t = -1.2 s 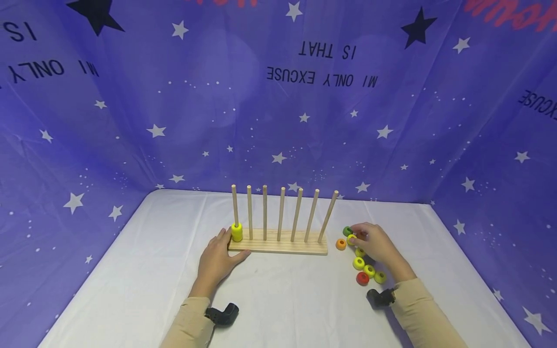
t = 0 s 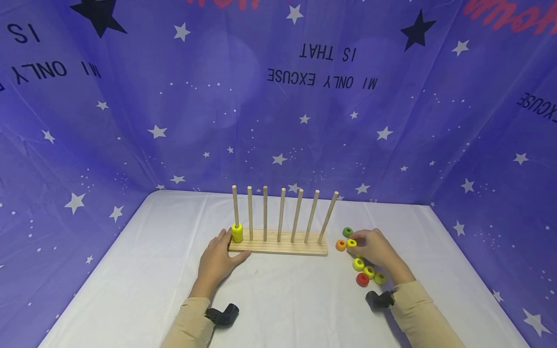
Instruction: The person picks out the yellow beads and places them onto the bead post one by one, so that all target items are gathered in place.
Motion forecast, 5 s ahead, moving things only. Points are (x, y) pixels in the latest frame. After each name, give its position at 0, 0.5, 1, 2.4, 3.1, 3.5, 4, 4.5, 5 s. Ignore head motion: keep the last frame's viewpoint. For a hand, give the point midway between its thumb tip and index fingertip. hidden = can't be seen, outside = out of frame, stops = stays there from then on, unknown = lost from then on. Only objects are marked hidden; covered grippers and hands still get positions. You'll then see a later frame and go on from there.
yellow bead: (352, 243) (353, 236) (359, 207) (297, 170) (238, 178) (233, 182) (234, 184) (235, 185) (237, 223)
right hand: (347, 246) (349, 238) (355, 208) (291, 175) (233, 182) (226, 185) (227, 187) (227, 188) (232, 182)

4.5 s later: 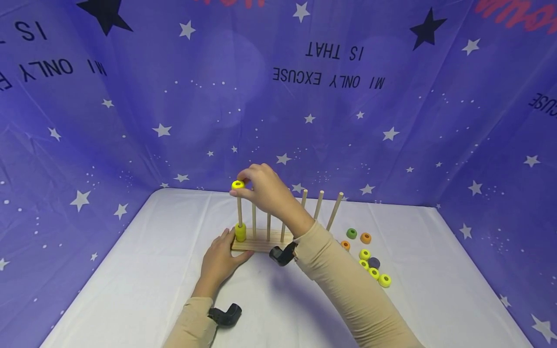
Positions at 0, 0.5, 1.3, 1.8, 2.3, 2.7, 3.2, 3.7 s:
yellow bead: (238, 185) (241, 223) stops
right hand: (231, 188) (236, 182) (313, 172) (365, 183) (381, 203) (376, 225) (369, 243) (365, 248)

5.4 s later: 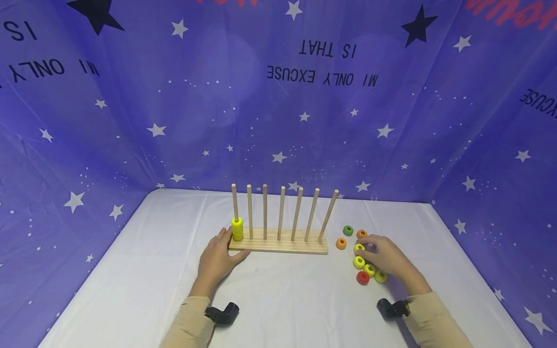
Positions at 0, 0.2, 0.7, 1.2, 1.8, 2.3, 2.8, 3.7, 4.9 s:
yellow bead: (359, 248) (359, 248) (359, 247) (361, 231) (365, 198) (346, 177) (310, 170) (235, 177) (233, 183)
right hand: (356, 249) (355, 249) (354, 248) (357, 234) (361, 201) (341, 178) (304, 173) (229, 180) (227, 188)

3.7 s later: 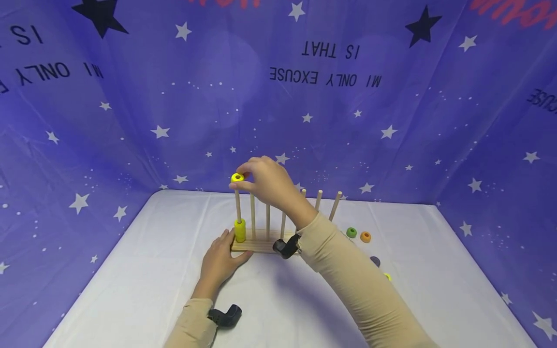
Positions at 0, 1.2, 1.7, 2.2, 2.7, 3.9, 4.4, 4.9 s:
yellow bead: (238, 178) (236, 185) (239, 218) stops
right hand: (232, 182) (230, 190) (233, 185) (266, 177) (321, 179) (361, 239) (361, 259) (358, 262)

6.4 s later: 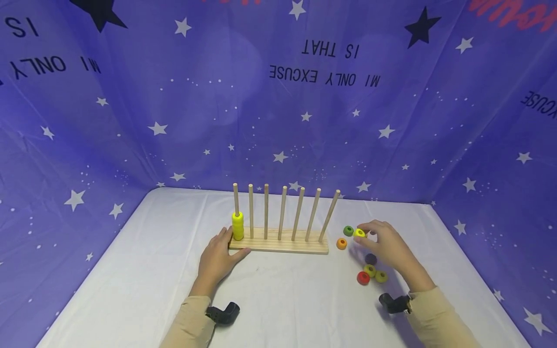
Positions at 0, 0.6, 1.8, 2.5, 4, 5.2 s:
yellow bead: (359, 234) (363, 192) (292, 167) (235, 177) (237, 209) (237, 209)
right hand: (357, 235) (360, 194) (288, 171) (229, 182) (230, 189) (305, 181)

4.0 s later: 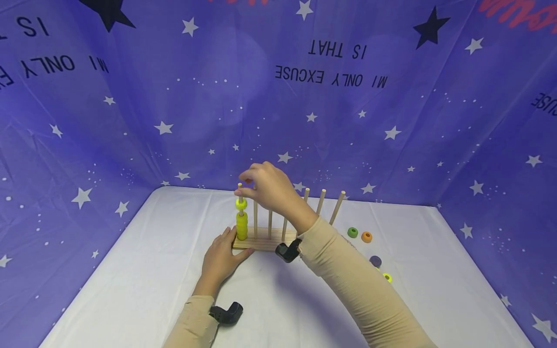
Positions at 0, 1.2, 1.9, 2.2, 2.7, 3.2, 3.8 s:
right hand: (235, 189) (311, 182) (356, 210) (364, 229) (370, 256) (375, 267) (377, 271)

